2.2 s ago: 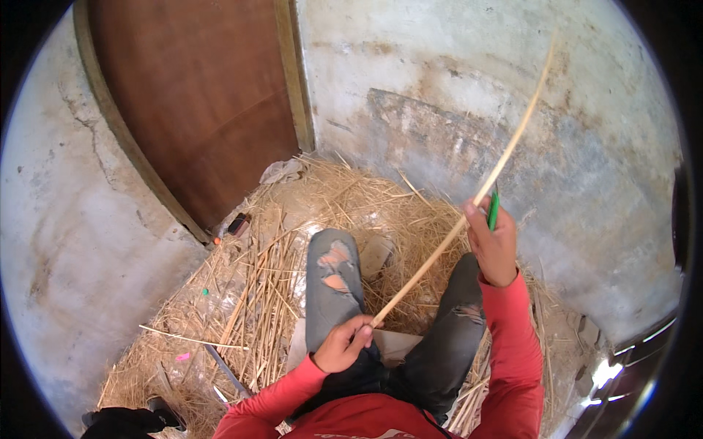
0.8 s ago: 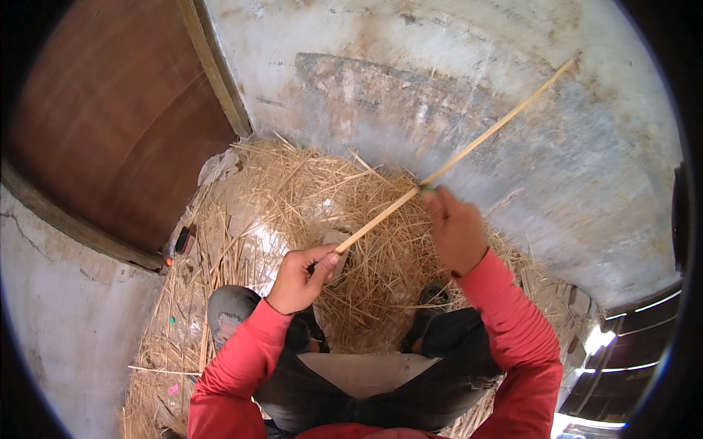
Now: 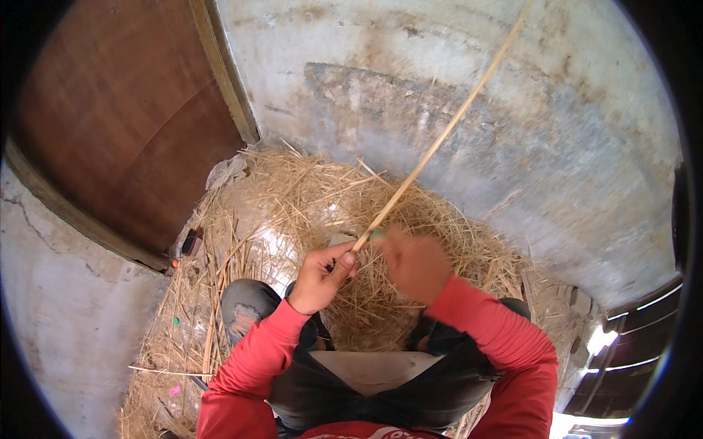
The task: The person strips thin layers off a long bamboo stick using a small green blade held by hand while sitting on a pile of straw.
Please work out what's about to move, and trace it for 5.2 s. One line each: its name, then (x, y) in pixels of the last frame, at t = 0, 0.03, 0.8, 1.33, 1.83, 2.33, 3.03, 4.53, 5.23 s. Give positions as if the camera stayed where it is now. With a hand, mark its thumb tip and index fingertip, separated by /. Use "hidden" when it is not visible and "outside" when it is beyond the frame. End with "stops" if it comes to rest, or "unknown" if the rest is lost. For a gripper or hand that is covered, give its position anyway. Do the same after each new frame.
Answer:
long bamboo strip: (439, 140) (435, 141) (446, 143) (438, 143) (435, 145) (438, 161) (419, 129) (478, 170) (482, 173)
green utility knife: (379, 233) (390, 219) (409, 208) (376, 243) (398, 247) (383, 301) (398, 270) (435, 230) (433, 233)
left hand: (356, 254)/(367, 244) (355, 254)/(367, 243) (362, 266)/(365, 245) (362, 265)/(367, 244) (367, 273)/(367, 241) (363, 274)/(369, 243) (355, 263)/(364, 245) (368, 272)/(364, 270) (348, 256)/(359, 265)
right hand: (384, 238)/(391, 236) (392, 227)/(399, 225) (398, 227)/(398, 221) (381, 249)/(385, 257) (386, 252)/(389, 246) (382, 310)/(378, 304) (388, 286)/(395, 275) (406, 235)/(412, 236) (404, 237)/(411, 241)

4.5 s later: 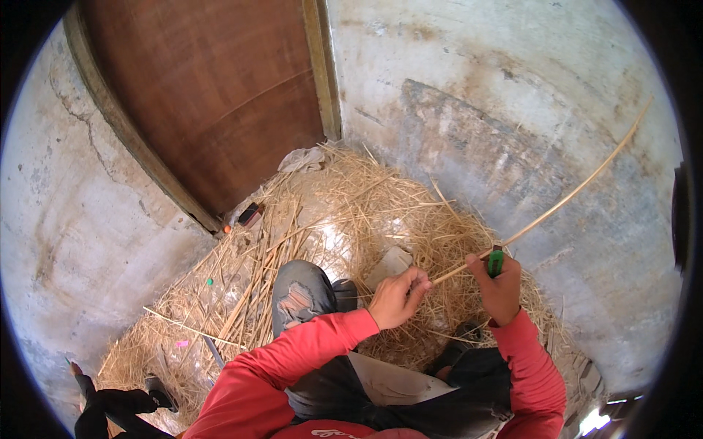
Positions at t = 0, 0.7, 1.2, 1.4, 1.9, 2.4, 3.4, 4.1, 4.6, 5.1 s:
long bamboo strip: (544, 216) (546, 220) (542, 221) (538, 221) (546, 227) (548, 227) (582, 243) (568, 202) (542, 172) (548, 184)
green utility knife: (495, 261) (493, 263) (499, 263) (503, 262) (506, 264) (514, 260) (533, 303) (483, 302) (507, 264) (469, 274)
left hand: (426, 285)/(422, 282) (411, 266)/(417, 277) (424, 275)/(430, 282) (433, 292)/(443, 296) (430, 292)/(441, 292) (432, 295)/(442, 296) (424, 350)/(432, 322) (443, 331)/(453, 306) (455, 293)/(460, 257) (437, 280)/(446, 261)
right hand: (471, 259)/(474, 262) (469, 260)/(472, 266) (475, 259)/(479, 266) (479, 257)/(481, 262) (483, 261)/(483, 260) (491, 258)/(494, 257) (524, 315)/(527, 320) (482, 316)/(481, 317) (487, 274)/(494, 265) (466, 275)/(469, 269)

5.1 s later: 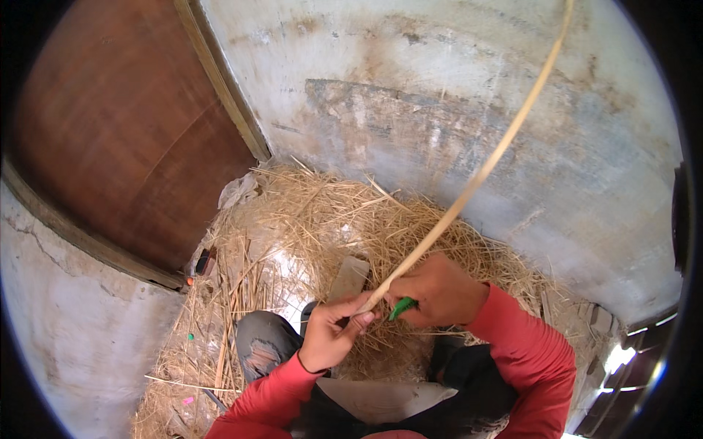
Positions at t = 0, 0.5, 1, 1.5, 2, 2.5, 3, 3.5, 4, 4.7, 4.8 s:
long bamboo strip: (489, 165) (346, 178) (315, 170) (372, 180) (501, 226) (451, 202) (458, 201) (521, 301) (414, 234) (411, 287) (401, 270)
green utility knife: (402, 307) (359, 390) (373, 316) (349, 321) (426, 259) (385, 341) (410, 306) (542, 187) (365, 378) (439, 288) (371, 356)
left hand: (371, 316)/(377, 292) (327, 320)/(326, 292) (314, 337)/(312, 306) (331, 341)/(336, 316) (354, 376)/(361, 357) (359, 361)/(368, 342) (354, 365)/(362, 348) (338, 416)/(345, 404) (330, 409)/(336, 394) (313, 430)/(320, 419) (312, 427)/(318, 417)
right hand: (400, 308)/(400, 302) (366, 394)/(362, 382) (370, 335)/(392, 320) (342, 336)/(364, 321) (421, 271)/(434, 280) (385, 349)/(404, 337) (402, 320)/(421, 310) (543, 194)/(536, 203) (361, 395)/(386, 374) (435, 308)/(444, 296) (368, 377)/(389, 352)

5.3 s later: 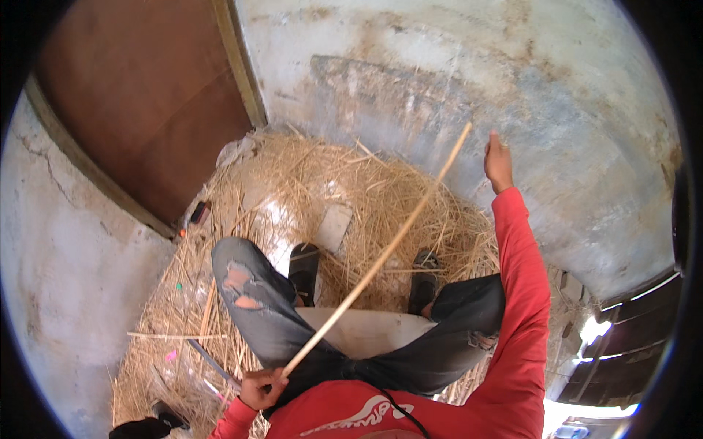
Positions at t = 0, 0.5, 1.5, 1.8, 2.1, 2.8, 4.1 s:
long bamboo strip: (392, 246) (372, 189) (329, 173) (298, 138) (313, 159) (332, 155) (362, 147)
green utility knife: (372, 228) (381, 234) (314, 290) (292, 285) (328, 170) hidden (368, 163)
left hand: (285, 379)/(285, 376) (322, 335)/(319, 318) (295, 329)/(309, 320) (275, 314)/(289, 299) (281, 327)/(293, 314) (284, 341)/(293, 330) (303, 296)/(319, 284)
right hand: (488, 131)/(480, 143) (356, 246)/(362, 240) (308, 301)/(330, 287) (288, 298)/(310, 278) (314, 177)/(329, 176) (404, 95)/(408, 102) (359, 175)/(361, 172)

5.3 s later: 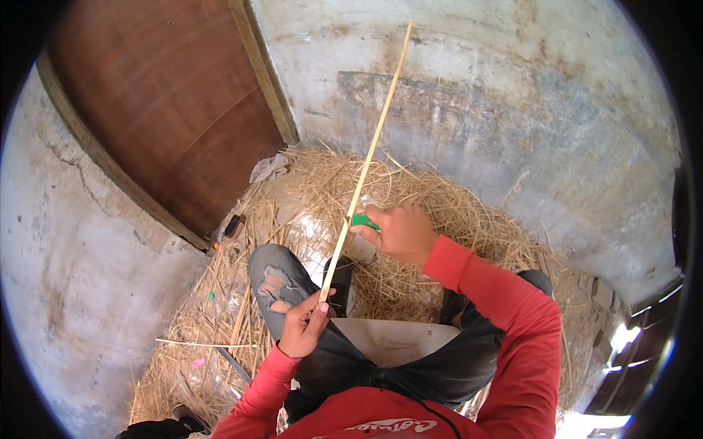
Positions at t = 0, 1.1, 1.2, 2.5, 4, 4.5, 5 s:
long bamboo strip: (369, 157) (380, 257) (365, 253) (378, 151) (358, 169) (381, 212) (360, 168)
green utility knife: (361, 222) hidden hidden (362, 264) (360, 243) (358, 265) (356, 286)
left hand: (324, 307)/(333, 292) (294, 392)/(298, 388) (290, 391)/(293, 387) (346, 286)/(351, 264) (334, 299)/(347, 280) (318, 367)/(333, 354) (336, 301)/(343, 275)
right hand: (356, 231)/(375, 221) (535, 117)/(531, 133) (537, 118)/(532, 134) (356, 276)/(377, 266) (354, 257)/(373, 247) (482, 123)/(482, 131) (353, 292)/(369, 282)

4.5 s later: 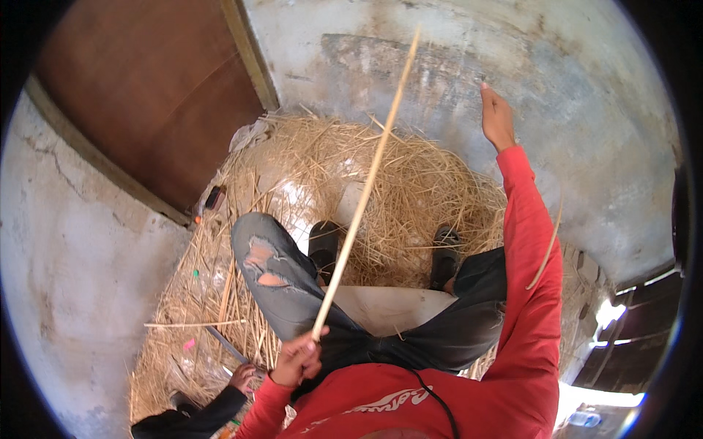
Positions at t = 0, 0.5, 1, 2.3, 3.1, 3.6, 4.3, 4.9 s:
long bamboo strip: (372, 173) (352, 125) (350, 131) (337, 165) (399, 175) (340, 138) (354, 139) (362, 140)
green utility knife: (351, 228) (350, 251) (347, 251) hidden hidden (348, 241) (341, 238) (351, 221)
left hand: (313, 340)/(326, 325) (329, 268)/(335, 240) (328, 273)/(333, 246) (299, 323)/(307, 300) (345, 312)/(355, 293) (327, 275)/(322, 250) (334, 275)/(327, 254) (336, 284)/(331, 265)
right hand: (478, 87)/(476, 95) (347, 257)/(363, 247) (346, 252)/(362, 242) (467, 103)/(469, 107) (431, 126)/(429, 127) (349, 249)/(367, 241) (338, 254)/(360, 248) (354, 232)/(370, 230)

